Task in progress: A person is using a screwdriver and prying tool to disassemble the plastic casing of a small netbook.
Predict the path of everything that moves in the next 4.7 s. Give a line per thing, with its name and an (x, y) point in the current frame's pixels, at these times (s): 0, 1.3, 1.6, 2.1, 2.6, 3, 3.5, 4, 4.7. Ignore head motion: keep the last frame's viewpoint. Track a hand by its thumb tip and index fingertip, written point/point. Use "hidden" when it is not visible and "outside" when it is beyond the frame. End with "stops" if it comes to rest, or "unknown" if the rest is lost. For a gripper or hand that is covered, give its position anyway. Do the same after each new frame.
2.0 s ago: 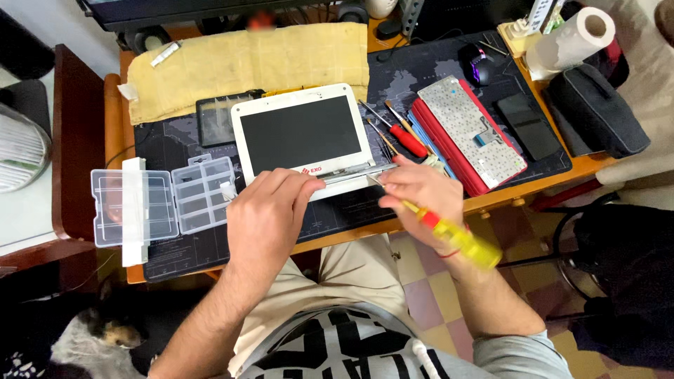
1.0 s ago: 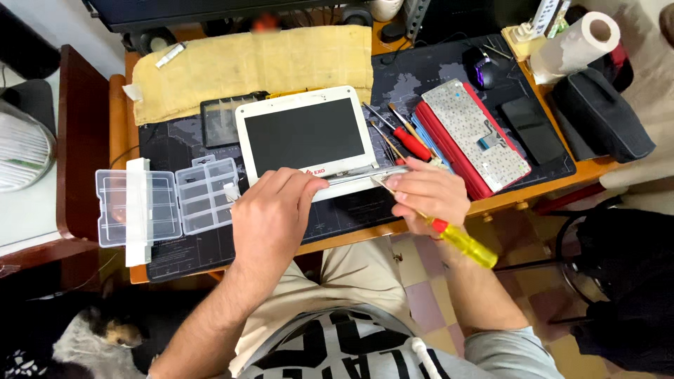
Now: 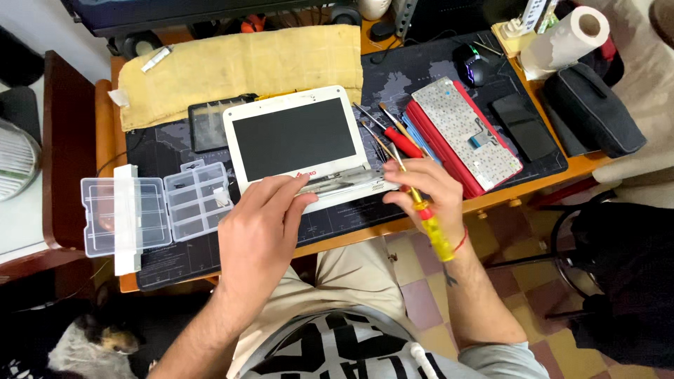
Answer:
small white netbook: (301, 156) (306, 158) (308, 172) (305, 186) (301, 167) (303, 150) (303, 147) (305, 147) (315, 185)
yellow-handled screwdriver with red band: (423, 211) (415, 217) (422, 234) (412, 268) (391, 256) (384, 239) (390, 218) (387, 217) (451, 178)
left hand: (312, 194)/(306, 182) (366, 185)/(359, 188) (351, 199)/(343, 197) (238, 260)/(252, 259) (255, 231)/(256, 222) (256, 214)/(250, 212) (230, 153)/(232, 132) (215, 108)/(236, 74) (281, 231)/(286, 225)
right hand: (380, 195)/(384, 177) (378, 196)/(384, 190) (384, 213)/(391, 210) (387, 252)/(398, 245) (376, 235)/(380, 237) (369, 221)/(374, 220) (366, 208)/(368, 201) (366, 221)/(368, 201) (412, 175)/(400, 184)

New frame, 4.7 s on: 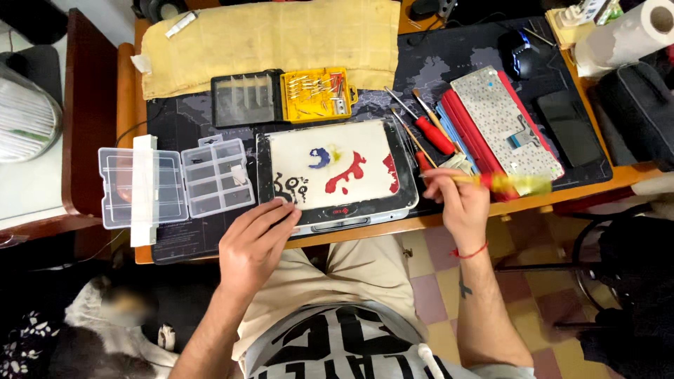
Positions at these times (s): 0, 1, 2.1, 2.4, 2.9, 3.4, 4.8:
small white netbook: (335, 174) (336, 172) (332, 175) (333, 177) (326, 156) (318, 152) (343, 165)
yellow-handled screwdriver with red band: (487, 182) (414, 95) (368, 64) stops
left hand: (295, 219)/(301, 214) (285, 220)/(290, 208) (274, 170)/(257, 150) (280, 161)/(255, 151) (245, 159)/(233, 131) (258, 190)/(228, 155) (374, 254)/(351, 217)
right hand: (438, 171)/(424, 180) (414, 125)/(420, 119) (388, 152)/(399, 151) (382, 156)/(396, 153) (384, 142)/(398, 124) (373, 115)/(378, 92) (361, 228)/(374, 198)

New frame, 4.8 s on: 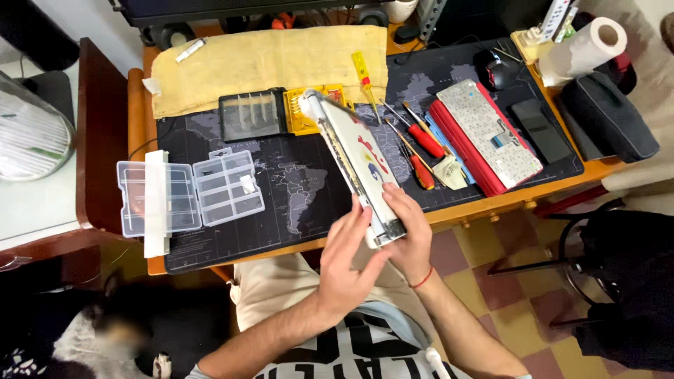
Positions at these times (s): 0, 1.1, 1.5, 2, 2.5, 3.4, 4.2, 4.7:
small white netbook: (356, 166) (370, 183) (358, 170) (351, 170) (348, 163) (346, 162) (350, 156) (344, 156)
left hand: (388, 247)/(366, 212) (306, 169)/(278, 140) (294, 168)/(264, 141) (289, 166)/(258, 142) (289, 166)/(254, 142) (293, 179)/(248, 153) (307, 195)/(260, 167) (294, 187)/(251, 159)
right hand: (373, 225)/(384, 196) (407, 211)/(410, 176) (412, 184)/(407, 150) (402, 168)/(404, 142) (401, 159)/(408, 138) (400, 159)/(403, 131) (397, 152)/(392, 117) (392, 152)/(406, 119)

